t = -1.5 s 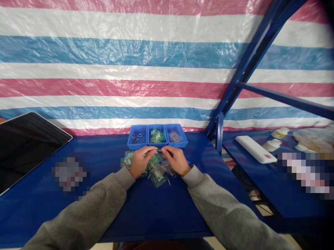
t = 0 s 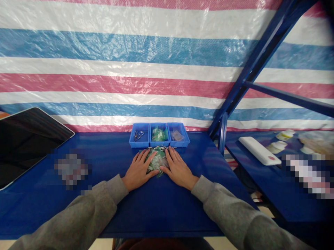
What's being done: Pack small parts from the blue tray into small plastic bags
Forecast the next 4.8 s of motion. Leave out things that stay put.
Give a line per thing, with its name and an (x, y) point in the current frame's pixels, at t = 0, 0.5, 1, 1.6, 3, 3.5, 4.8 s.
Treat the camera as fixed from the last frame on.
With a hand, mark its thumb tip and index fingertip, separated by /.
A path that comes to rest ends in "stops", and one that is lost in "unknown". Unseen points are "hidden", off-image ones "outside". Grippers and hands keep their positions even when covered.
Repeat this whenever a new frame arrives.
left hand: (158, 172)/(157, 153) (156, 167)/(158, 153) (154, 164)/(156, 151) (154, 149)/(157, 146) (160, 153)/(161, 152) (156, 152)/(159, 151) (156, 153)/(157, 152)
right hand: (161, 168)/(165, 150) (160, 166)/(166, 148) (166, 160)/(167, 147) (162, 156)/(163, 155) (166, 148)/(165, 149) (164, 151)/(162, 152) (164, 152)/(161, 153)

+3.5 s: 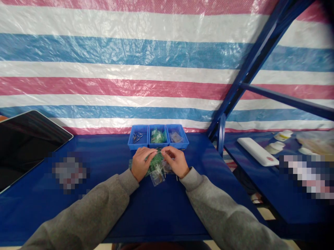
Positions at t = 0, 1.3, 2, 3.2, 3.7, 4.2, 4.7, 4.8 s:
left hand: (155, 154)/(158, 153) (155, 155)/(156, 154) (153, 156)/(156, 154) (155, 156)/(155, 152) (154, 155)/(156, 152) (152, 154)/(152, 156) (151, 154)/(153, 155) (153, 154)/(155, 153)

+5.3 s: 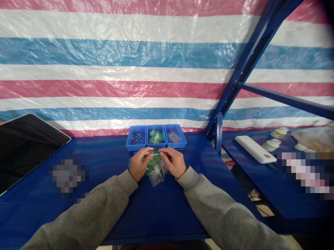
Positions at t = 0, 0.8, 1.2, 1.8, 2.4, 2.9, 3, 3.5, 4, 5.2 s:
left hand: (152, 155)/(153, 150) (151, 155)/(152, 158) (151, 156)/(153, 155) stops
right hand: (162, 155)/(158, 153) (160, 156)/(158, 156) (160, 155)/(160, 161) (163, 153)/(161, 157) (161, 155)/(159, 156) (160, 157)/(156, 157) (161, 155)/(157, 155) (159, 158)/(156, 156) (159, 157)/(159, 162) (161, 155)/(159, 157)

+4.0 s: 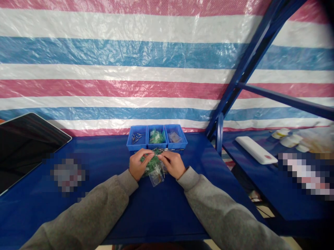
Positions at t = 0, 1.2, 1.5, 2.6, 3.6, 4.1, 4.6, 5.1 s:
small metal pin part: (156, 154) (157, 153) (156, 152) (157, 154) (157, 155) (156, 153) (150, 149) hidden
left hand: (152, 155)/(153, 154) (152, 155)/(154, 154) (152, 155)/(153, 155) (153, 156)/(155, 154) (156, 158)/(154, 157) (153, 155)/(154, 154) (148, 150)/(149, 149) (145, 138)/(147, 133)
right hand: (160, 156)/(160, 161) (162, 155)/(159, 156) (161, 155)/(161, 160) (162, 154)/(160, 157) (161, 157)/(157, 155) (162, 154)/(159, 155) (163, 153)/(160, 155) (165, 151)/(162, 153)

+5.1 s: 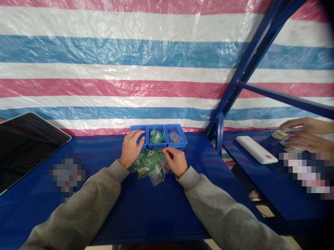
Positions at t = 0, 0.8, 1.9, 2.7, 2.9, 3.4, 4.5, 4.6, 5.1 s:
small clear plastic bag: (157, 178) (156, 178) (160, 154) stops
left hand: (145, 139)/(147, 133) (150, 151)/(153, 150) (157, 157)/(158, 155) (157, 156)/(158, 156) (155, 155)/(157, 154) (155, 154)/(156, 155) (157, 155)/(158, 156) stops
right hand: (165, 152)/(163, 154) (156, 180)/(155, 169) (162, 152)/(162, 150) (161, 156)/(161, 156) (160, 154)/(159, 155) (159, 157)/(158, 158) (161, 153)/(161, 155) stops

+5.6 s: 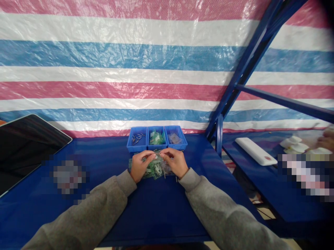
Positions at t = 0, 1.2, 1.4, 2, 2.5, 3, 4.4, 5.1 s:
left hand: (154, 156)/(155, 155) (154, 157)/(156, 157) (155, 157)/(157, 156) (158, 159)/(157, 159) (160, 161)/(158, 164) (159, 160)/(159, 159) (158, 158)/(158, 158) (157, 159)/(155, 159)
right hand: (161, 154)/(160, 155) (159, 158)/(159, 161) (158, 160)/(159, 162) (161, 156)/(161, 160) (160, 156)/(160, 159) (162, 157)/(161, 159) stops

